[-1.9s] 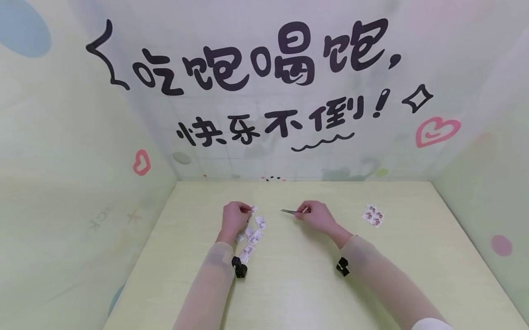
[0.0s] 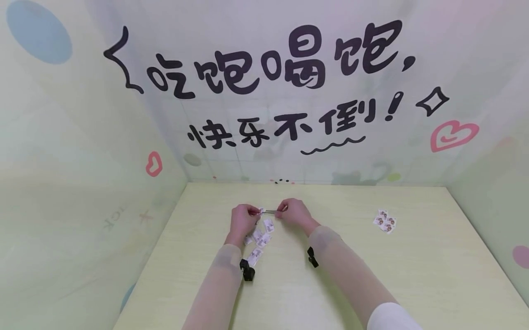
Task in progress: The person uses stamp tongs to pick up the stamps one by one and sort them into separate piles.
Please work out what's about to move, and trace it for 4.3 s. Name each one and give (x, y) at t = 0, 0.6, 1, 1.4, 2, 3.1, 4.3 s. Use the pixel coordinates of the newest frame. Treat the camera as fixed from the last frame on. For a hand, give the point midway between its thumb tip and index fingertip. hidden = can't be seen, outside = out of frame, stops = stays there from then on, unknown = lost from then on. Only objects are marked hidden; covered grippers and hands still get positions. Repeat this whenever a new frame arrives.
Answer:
metal stamp tongs: (275, 211) (275, 213) (275, 213) (277, 211) (296, 214) (315, 244) (319, 245)
white stamp with red picture: (262, 211) (260, 211) (261, 211) (263, 210) (279, 212) (302, 246) (305, 252)
left hand: (251, 214) (251, 214) (251, 214) (251, 214) (262, 210) (293, 242) (295, 248)
right hand: (268, 214) (268, 215) (268, 216) (270, 214) (290, 216) (311, 243) (314, 243)

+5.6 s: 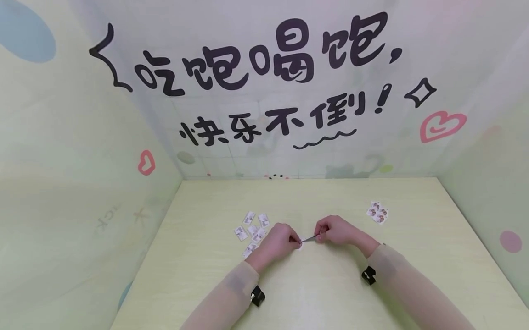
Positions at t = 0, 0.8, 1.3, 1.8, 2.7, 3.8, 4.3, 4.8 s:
metal stamp tongs: (312, 237) (314, 242) (316, 242) (320, 242) (342, 233) (357, 230) (378, 228) (392, 228)
white stamp with red picture: (299, 244) (302, 240) (302, 241) (305, 241) (327, 229) (342, 224) (363, 222) (378, 220)
left hand: (292, 244) (292, 242) (292, 242) (292, 241) (259, 233) (253, 236) stops
right hand: (308, 238) (308, 243) (309, 243) (313, 243) (335, 235) (350, 233) (371, 230) (385, 229)

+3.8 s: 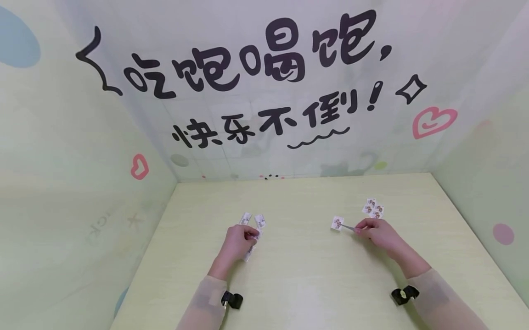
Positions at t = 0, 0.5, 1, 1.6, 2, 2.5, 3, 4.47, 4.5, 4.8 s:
metal stamp tongs: (353, 228) (374, 226) (387, 225) (396, 225) (398, 227) (400, 225) (352, 223) (271, 231) stops
white stamp with red picture: (337, 223) (358, 219) (373, 218) (383, 217) (380, 218) stops
right hand: (346, 231) (367, 227) (380, 226) (389, 228) (393, 229) (394, 228) (345, 225) (266, 235) stops

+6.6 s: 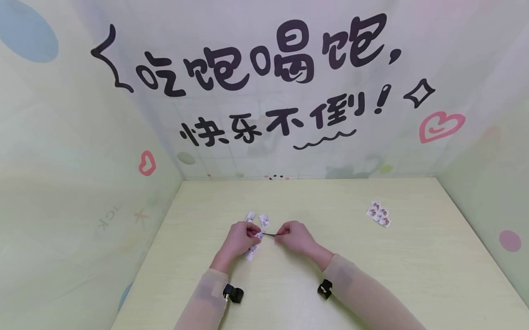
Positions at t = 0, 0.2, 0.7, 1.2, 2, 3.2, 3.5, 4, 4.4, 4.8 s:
metal stamp tongs: (274, 235) (274, 235) (295, 236) (315, 241) (316, 247) (317, 247) (320, 243) (324, 233) (329, 225) (328, 219)
white stamp with purple picture: (260, 236) (259, 236) (277, 240) (301, 247) (301, 245) (302, 244) (305, 240) (310, 229) (315, 221) (314, 215)
left hand: (252, 235) (252, 235) (263, 234) (289, 247) (289, 247) (274, 242) (253, 242) (243, 250) stops
right hand: (267, 237) (267, 238) (289, 237) (311, 240) (310, 249) (311, 248) (313, 244) (318, 235) (321, 227) (320, 220)

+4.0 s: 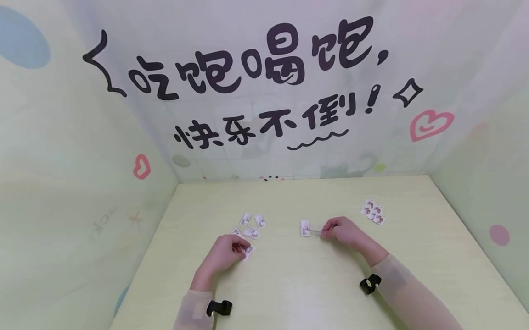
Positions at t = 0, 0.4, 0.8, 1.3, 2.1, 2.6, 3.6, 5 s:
metal stamp tongs: (319, 232) (323, 224) (322, 218) (323, 218) (325, 218) (329, 218) (287, 240) (266, 246)
white stamp with purple picture: (305, 228) (309, 220) (309, 214) stops
right hand: (313, 234) (316, 227) (315, 220) (316, 220) (317, 220) (322, 222) (282, 242) (260, 249)

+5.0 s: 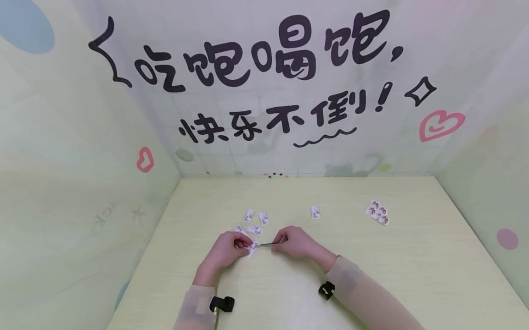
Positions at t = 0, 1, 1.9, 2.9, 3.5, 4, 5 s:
metal stamp tongs: (270, 244) (304, 243) (304, 242) (306, 242) (305, 247) (302, 249) (300, 244)
white stamp with purple picture: (252, 248) (289, 243) (289, 246) (292, 243) (289, 247) (287, 248) (286, 242)
left hand: (242, 248) (277, 245) (276, 248) (277, 242) (275, 242) (274, 243) (278, 240)
right hand: (264, 247) (299, 245) (297, 244) (300, 245) (299, 248) (297, 251) (295, 248)

